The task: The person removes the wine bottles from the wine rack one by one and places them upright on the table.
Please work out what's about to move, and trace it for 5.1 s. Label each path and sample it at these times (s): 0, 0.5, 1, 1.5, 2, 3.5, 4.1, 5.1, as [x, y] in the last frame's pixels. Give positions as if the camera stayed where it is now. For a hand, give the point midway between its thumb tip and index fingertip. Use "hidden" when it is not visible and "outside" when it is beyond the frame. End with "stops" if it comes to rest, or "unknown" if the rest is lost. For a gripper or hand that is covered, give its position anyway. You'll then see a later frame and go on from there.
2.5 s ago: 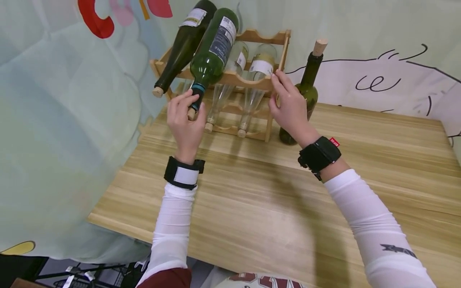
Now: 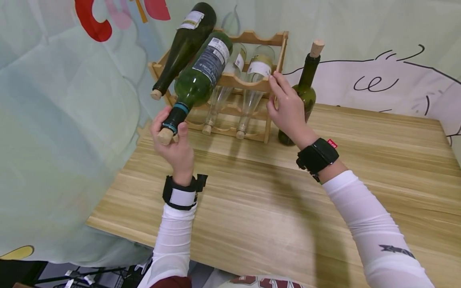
green wine bottle with dark label and teal neck band: [200, 78] [197, 81] [194, 85] [187, 87] [182, 90] [194, 134] [208, 140] [232, 149]
left hand: [169, 119] [165, 122] [156, 123] [135, 124] [127, 127] [103, 158] [125, 150] [177, 136]
right hand: [261, 87] [262, 87] [261, 87] [262, 87] [261, 88] [257, 89] [240, 116] [244, 152]

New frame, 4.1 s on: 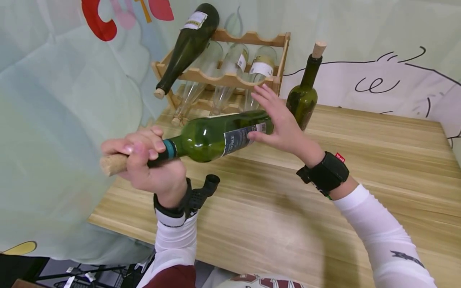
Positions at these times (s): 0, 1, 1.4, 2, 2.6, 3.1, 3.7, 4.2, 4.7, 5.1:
green wine bottle with dark label and teal neck band: [212, 138] [234, 148] [244, 148] [255, 149] [260, 152] [263, 151] [277, 152] [285, 151] [294, 150] [294, 148]
left hand: [130, 147] [181, 133] [202, 127] [225, 121] [237, 125] [246, 124] [271, 130] [283, 127] [296, 129] [296, 125]
right hand: [242, 115] [246, 151] [251, 155] [259, 161] [258, 163] [259, 162] [265, 161] [268, 162] [274, 167] [274, 164]

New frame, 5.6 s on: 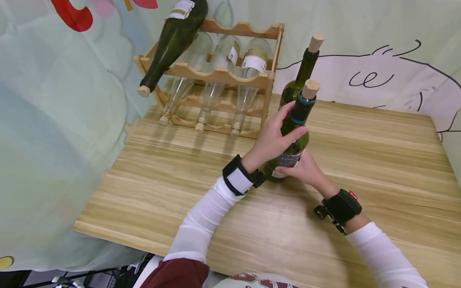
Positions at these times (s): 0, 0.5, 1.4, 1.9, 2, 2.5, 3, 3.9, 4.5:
green wine bottle with dark label and teal neck band: [292, 139] [294, 133] [298, 122] [298, 116] [298, 115] stops
right hand: [269, 155] [272, 148] [276, 141] [276, 140] [277, 139] [277, 136] [280, 123] stops

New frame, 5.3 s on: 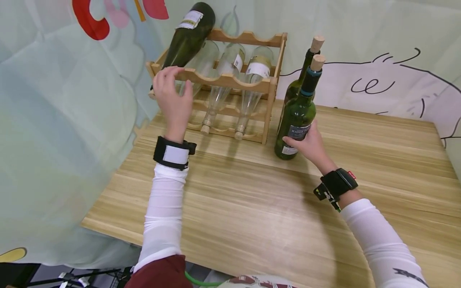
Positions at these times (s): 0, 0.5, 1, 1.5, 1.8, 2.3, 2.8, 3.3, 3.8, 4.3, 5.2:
tapered dark green wine bottle with white label: [184, 46] [184, 46] [183, 46] [183, 46] [183, 46] [183, 45] [182, 46] [183, 45] [183, 45] [180, 49] [175, 55]
left hand: [179, 76] [158, 79] [159, 80] [159, 79] [160, 80] [159, 80] [159, 79] [158, 80] [158, 79] [156, 83] [149, 92]
right hand: [284, 127] [284, 126] [284, 127] [284, 128] [291, 120] [288, 112] [259, 92] [250, 78] [251, 81] stops

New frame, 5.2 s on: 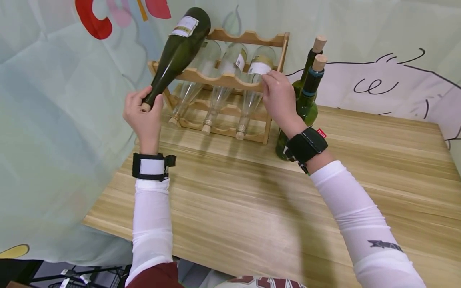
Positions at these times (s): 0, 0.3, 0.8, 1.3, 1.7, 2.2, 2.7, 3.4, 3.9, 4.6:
tapered dark green wine bottle with white label: [176, 54] [173, 57] [170, 61] [168, 65] [165, 72] [161, 78] [158, 81] [152, 87] [147, 94] [143, 97]
left hand: [150, 92] [149, 97] [149, 103] [148, 108] [142, 116] [135, 124] [129, 127] [115, 133] [100, 144] [96, 157]

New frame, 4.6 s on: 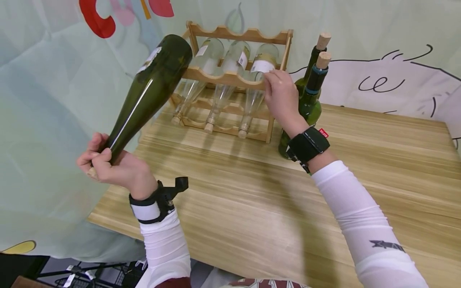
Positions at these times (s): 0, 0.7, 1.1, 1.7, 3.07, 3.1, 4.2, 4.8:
tapered dark green wine bottle with white label: [145, 95] [138, 103] [134, 106] [140, 133] [166, 162] [166, 161] [209, 151] [227, 154]
left hand: [99, 155] [86, 170] [79, 176] [41, 195] [72, 180] [71, 179] [148, 135] [187, 128]
right hand: [255, 79] [255, 79] [255, 79] [255, 79] [208, 152] [208, 151] [239, 160] [246, 168]

